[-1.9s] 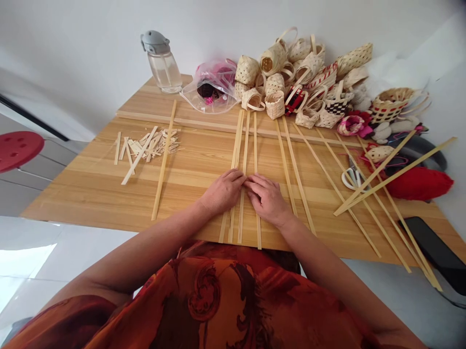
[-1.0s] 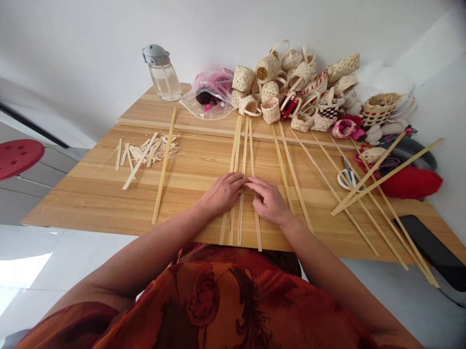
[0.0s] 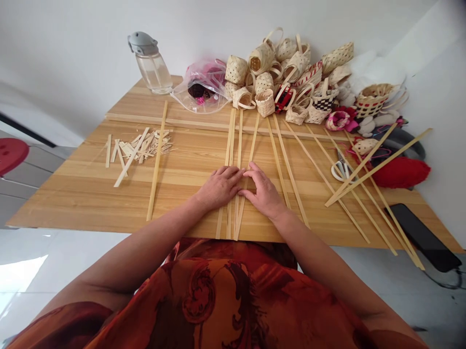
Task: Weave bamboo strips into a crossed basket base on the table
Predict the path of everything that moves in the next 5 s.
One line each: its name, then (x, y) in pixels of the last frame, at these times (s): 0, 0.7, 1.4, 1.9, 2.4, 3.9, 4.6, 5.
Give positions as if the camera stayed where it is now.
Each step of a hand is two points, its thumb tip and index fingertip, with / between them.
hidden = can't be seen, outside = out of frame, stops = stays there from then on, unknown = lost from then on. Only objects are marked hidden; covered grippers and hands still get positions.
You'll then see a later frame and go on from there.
yellow bamboo strip: (279, 168) (279, 168) (279, 168) (285, 179) (268, 190) (252, 179) stops
left hand: (240, 186)/(245, 172) (241, 188)/(248, 175) (240, 188)/(247, 176) (240, 188)/(246, 177) (240, 188)/(246, 177) (240, 186)/(246, 171) (222, 176)/(232, 163) (221, 172)/(230, 161)
right hand: (241, 191)/(243, 176) (245, 191)/(243, 171) (292, 252)/(287, 247) (278, 204)/(276, 191) (269, 199)/(261, 193) (266, 183)/(264, 171) (289, 190)/(288, 182) (297, 188)/(299, 179)

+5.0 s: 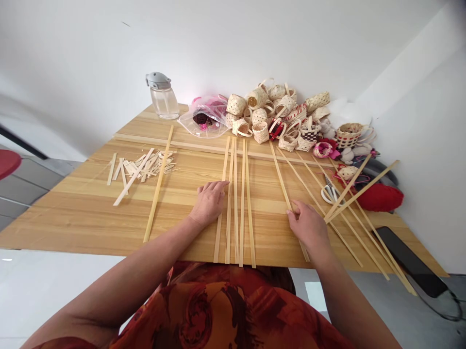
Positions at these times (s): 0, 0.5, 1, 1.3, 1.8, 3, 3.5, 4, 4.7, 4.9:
thin bamboo strip: (347, 190) (347, 190) (347, 190) (347, 190) (347, 190) (348, 192) (345, 192) (302, 188) (226, 181) (223, 189)
right hand: (291, 210)/(292, 201) (300, 207)/(299, 203) (319, 211)/(314, 215) (294, 213)/(296, 213) (298, 214)/(299, 218) (330, 204)/(332, 206) (334, 203)/(338, 209) unknown

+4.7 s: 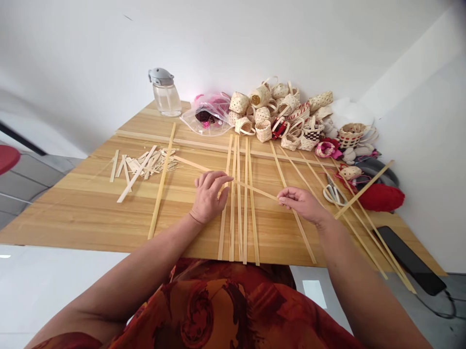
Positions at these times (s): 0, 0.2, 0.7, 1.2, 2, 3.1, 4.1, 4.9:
yellow bamboo strip: (253, 199) (253, 199) (253, 199) (253, 199) (263, 196) (343, 204) (257, 200) (244, 198)
thin bamboo strip: (232, 179) (229, 187) (231, 188) (232, 189) (232, 191) stops
left hand: (228, 188)/(232, 179) (230, 189)/(234, 185) (229, 189)/(230, 187) (228, 189)/(230, 188) stops
right hand: (279, 200)/(279, 200) (276, 198)/(276, 199) (281, 188)/(279, 188) (272, 199)/(270, 200) (264, 210)/(268, 205) (343, 215)/(350, 215) (256, 201)/(257, 201) (243, 198)/(244, 198)

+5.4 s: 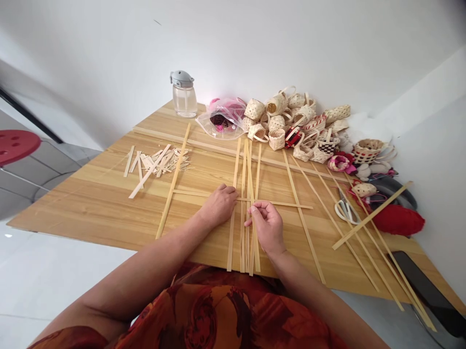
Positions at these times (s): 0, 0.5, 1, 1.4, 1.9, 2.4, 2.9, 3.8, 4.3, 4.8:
pale bamboo strip: (256, 205) (256, 205) (256, 205) (256, 205) (256, 205) (256, 205) (256, 205) (256, 205) (256, 205) (267, 207)
yellow bamboo strip: (253, 205) (245, 200) (241, 203) (240, 202) (240, 201) (241, 201) (245, 203) stops
right hand: (252, 206)/(254, 207) (244, 204)/(245, 204) (237, 212)/(237, 209) (241, 234)/(234, 224) (239, 246)/(231, 232) (238, 247)/(230, 237) (246, 241)/(245, 224) (251, 240)/(248, 224) (252, 239)/(251, 222) (267, 233)/(266, 225)

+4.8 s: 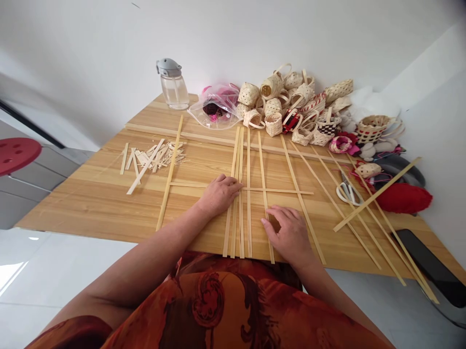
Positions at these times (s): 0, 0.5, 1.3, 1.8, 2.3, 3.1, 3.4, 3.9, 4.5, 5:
pale bamboo strip: (264, 194) (261, 194) (283, 210) (294, 209) (313, 206) (250, 190) (248, 192) stops
right hand: (265, 220)/(264, 212) (266, 219)/(263, 210) (306, 279)/(304, 259) unknown

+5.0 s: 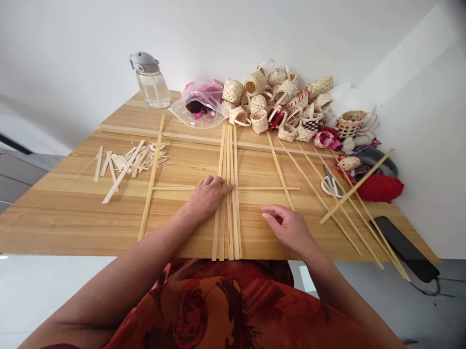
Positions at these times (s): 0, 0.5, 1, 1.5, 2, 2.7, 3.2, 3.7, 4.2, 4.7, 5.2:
wide yellow bamboo strip: (358, 185) (358, 185) (363, 189) (299, 166) (251, 196) (248, 194) stops
left hand: (219, 193)/(235, 185) (220, 194)/(234, 186) (221, 193)/(234, 186) (220, 193)/(234, 185) (219, 193)/(234, 185) (220, 193)/(234, 185) (223, 193)/(234, 184) (224, 192)/(231, 179) (219, 188)/(228, 175) stops
right hand: (265, 215)/(261, 211) (323, 210)/(322, 212) (336, 203)/(342, 211) (288, 212)/(290, 218) (257, 223)/(261, 229) (250, 214)/(253, 216) (253, 199)/(249, 189) (251, 199)/(244, 191) (248, 189)/(240, 179) (236, 193)/(234, 182) (236, 194)/(235, 182)

